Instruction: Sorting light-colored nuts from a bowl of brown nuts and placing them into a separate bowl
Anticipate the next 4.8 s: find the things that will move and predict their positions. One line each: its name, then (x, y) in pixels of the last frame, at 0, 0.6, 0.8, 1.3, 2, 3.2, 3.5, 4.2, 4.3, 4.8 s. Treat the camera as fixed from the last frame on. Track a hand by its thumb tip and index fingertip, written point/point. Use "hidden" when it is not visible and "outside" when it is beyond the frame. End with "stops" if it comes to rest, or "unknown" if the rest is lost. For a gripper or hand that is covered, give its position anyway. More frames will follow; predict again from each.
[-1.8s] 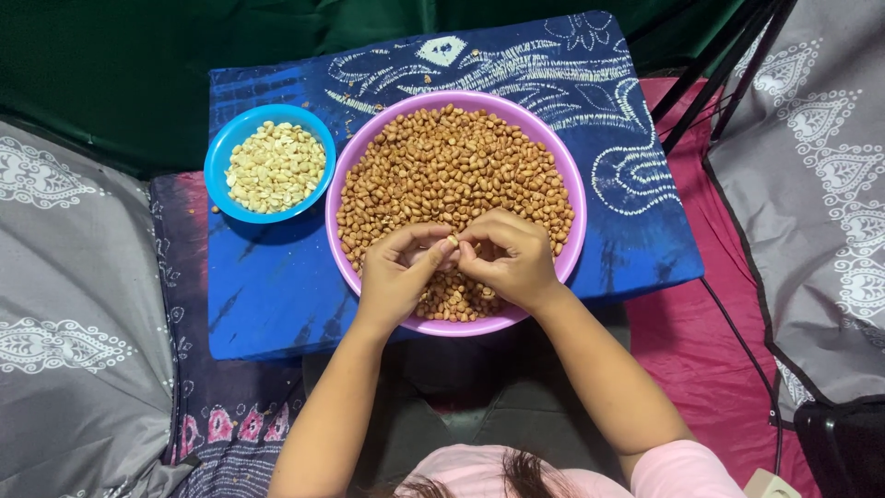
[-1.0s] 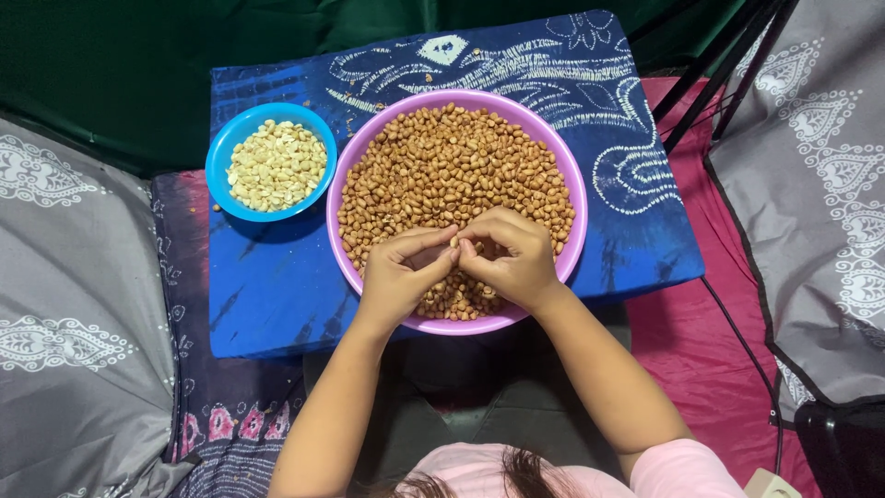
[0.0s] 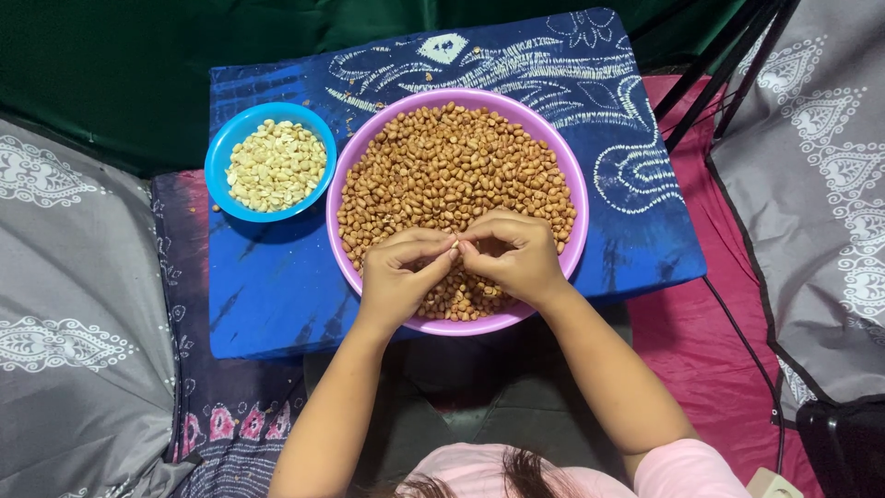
right hand: (458, 241)/(458, 241) (461, 244)/(462, 246) (461, 241)/(464, 246) (460, 239)/(457, 240) (456, 241)/(456, 239) (455, 242)/(454, 236) (456, 245)/(463, 246) (475, 234)/(458, 223) (473, 239)/(460, 232) (460, 242)/(458, 230)

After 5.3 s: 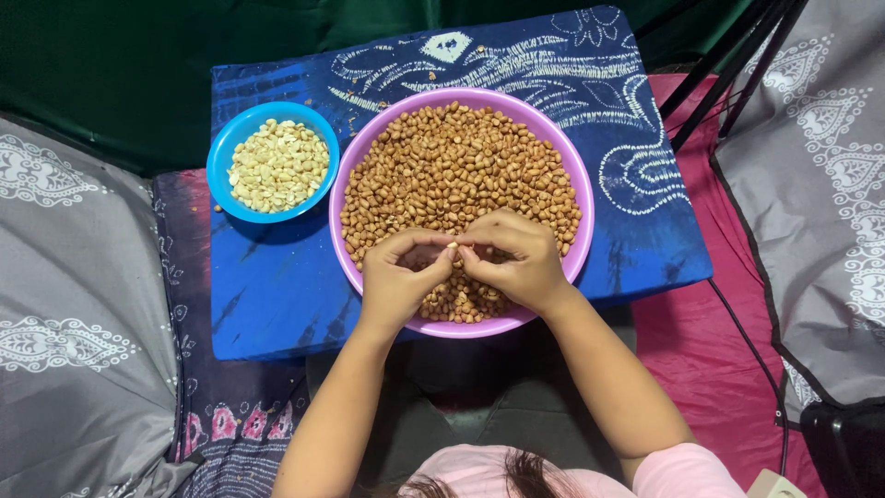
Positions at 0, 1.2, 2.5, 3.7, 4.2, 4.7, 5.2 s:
right hand: (458, 245)/(456, 239) (458, 245)/(458, 244) (456, 245)/(456, 241) (482, 236)/(470, 246) (453, 249)/(447, 236) stops

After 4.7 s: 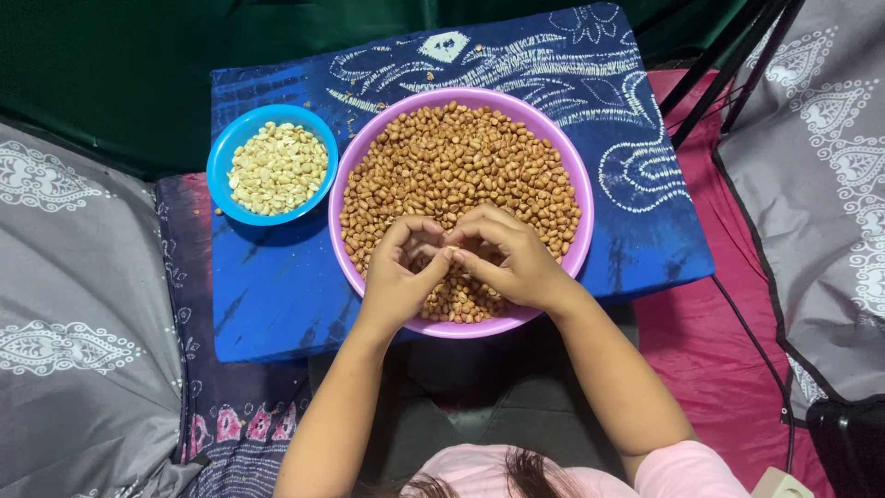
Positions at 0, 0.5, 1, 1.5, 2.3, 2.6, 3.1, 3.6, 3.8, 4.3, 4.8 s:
pale peanut: (449, 249) (448, 249) (468, 229) (461, 230) hidden hidden hidden hidden hidden hidden hidden
left hand: (446, 251)/(438, 229) (448, 252)/(445, 237) (446, 242)/(449, 225) (445, 234)/(444, 216) (401, 193)/(405, 182) (425, 247)/(426, 234) (448, 267)/(456, 249) (447, 211)/(452, 188) (445, 223)/(449, 198) (470, 295)/(470, 282) (464, 264)/(464, 238)
right hand: (453, 252)/(449, 239) (458, 248)/(450, 239) (470, 234)/(464, 220) (462, 234)/(460, 218) (450, 177)/(441, 169) (495, 198)/(493, 179) (469, 265)/(452, 220) (474, 203)/(460, 173) (483, 207)/(471, 189) (486, 297)/(478, 273) (490, 248)/(486, 238)

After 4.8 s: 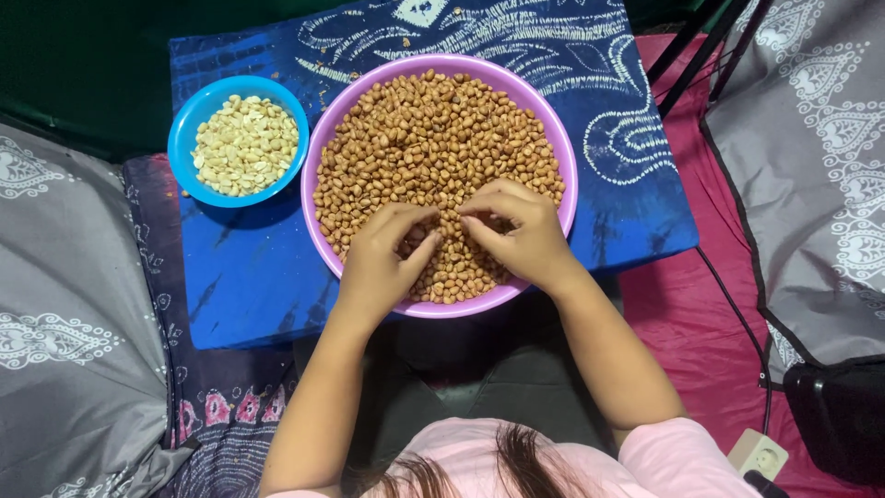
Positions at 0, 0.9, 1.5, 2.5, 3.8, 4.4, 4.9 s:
brown-skinned peanut: hidden (464, 294) (444, 245) stops
left hand: (437, 236)/(436, 209) (457, 299)/(458, 282) (443, 252)/(444, 240) (439, 248)/(442, 244) (442, 252)/(439, 239) (445, 250)/(444, 238) (441, 249)/(447, 247)
right hand: (463, 219)/(458, 208) (474, 289)/(460, 286) (450, 246)/(443, 235) (454, 249)/(453, 238) (450, 243)/(446, 239) (448, 249)/(446, 241) (446, 243)/(449, 245)

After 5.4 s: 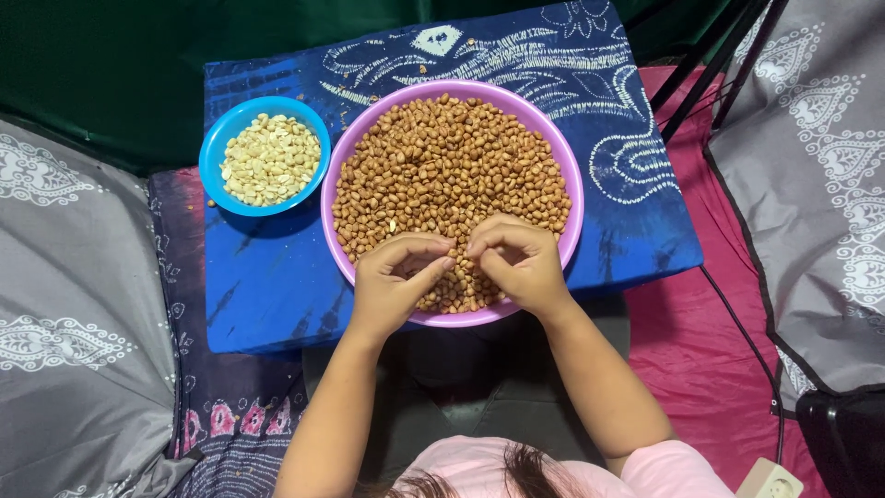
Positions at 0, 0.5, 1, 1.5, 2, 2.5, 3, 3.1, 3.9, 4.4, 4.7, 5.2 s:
left hand: (450, 260)/(447, 247) (451, 261)/(450, 253) (450, 262)/(450, 252) (448, 258)/(449, 247) (449, 261)/(451, 247) (449, 265)/(448, 252) (455, 270)/(453, 258) (455, 269)/(452, 258) (458, 271)/(456, 260) (455, 269)/(455, 255) (455, 269)/(456, 257) (458, 263)/(467, 258)
right hand: (476, 250)/(470, 254) (455, 261)/(486, 271) (456, 259)/(494, 277) (454, 259)/(492, 273) (455, 258)/(490, 275) (457, 261)/(492, 276) (455, 263)/(493, 281) (455, 264)/(494, 280) (458, 266)/(490, 283) (459, 268)/(483, 282) (461, 271)/(487, 287) (464, 270)/(490, 285)

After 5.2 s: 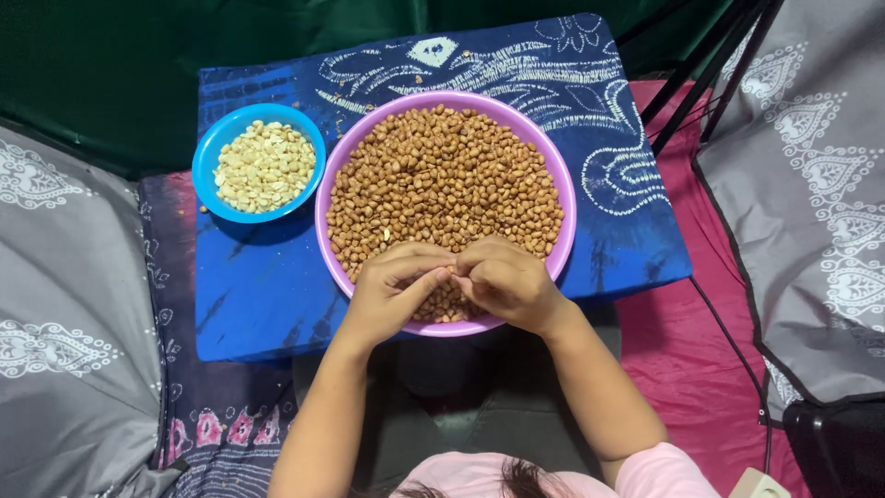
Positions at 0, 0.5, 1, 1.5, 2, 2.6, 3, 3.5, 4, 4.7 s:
left hand: (448, 270)/(457, 265) (446, 266)/(455, 260) (445, 274)/(447, 263) (447, 272)/(451, 262) (447, 270)/(454, 263) (447, 270)/(454, 263) (448, 272)/(453, 265) (454, 279)/(451, 273) (449, 276)/(445, 261) (445, 266)/(456, 247)
right hand: (454, 277)/(480, 293) (450, 273)/(481, 289) (452, 271)/(485, 292) (450, 273)/(485, 292) (450, 273)/(480, 291) (451, 267)/(482, 289) (453, 270)/(486, 291) (452, 277)/(485, 297) (466, 268)/(487, 284) (455, 264)/(457, 255)

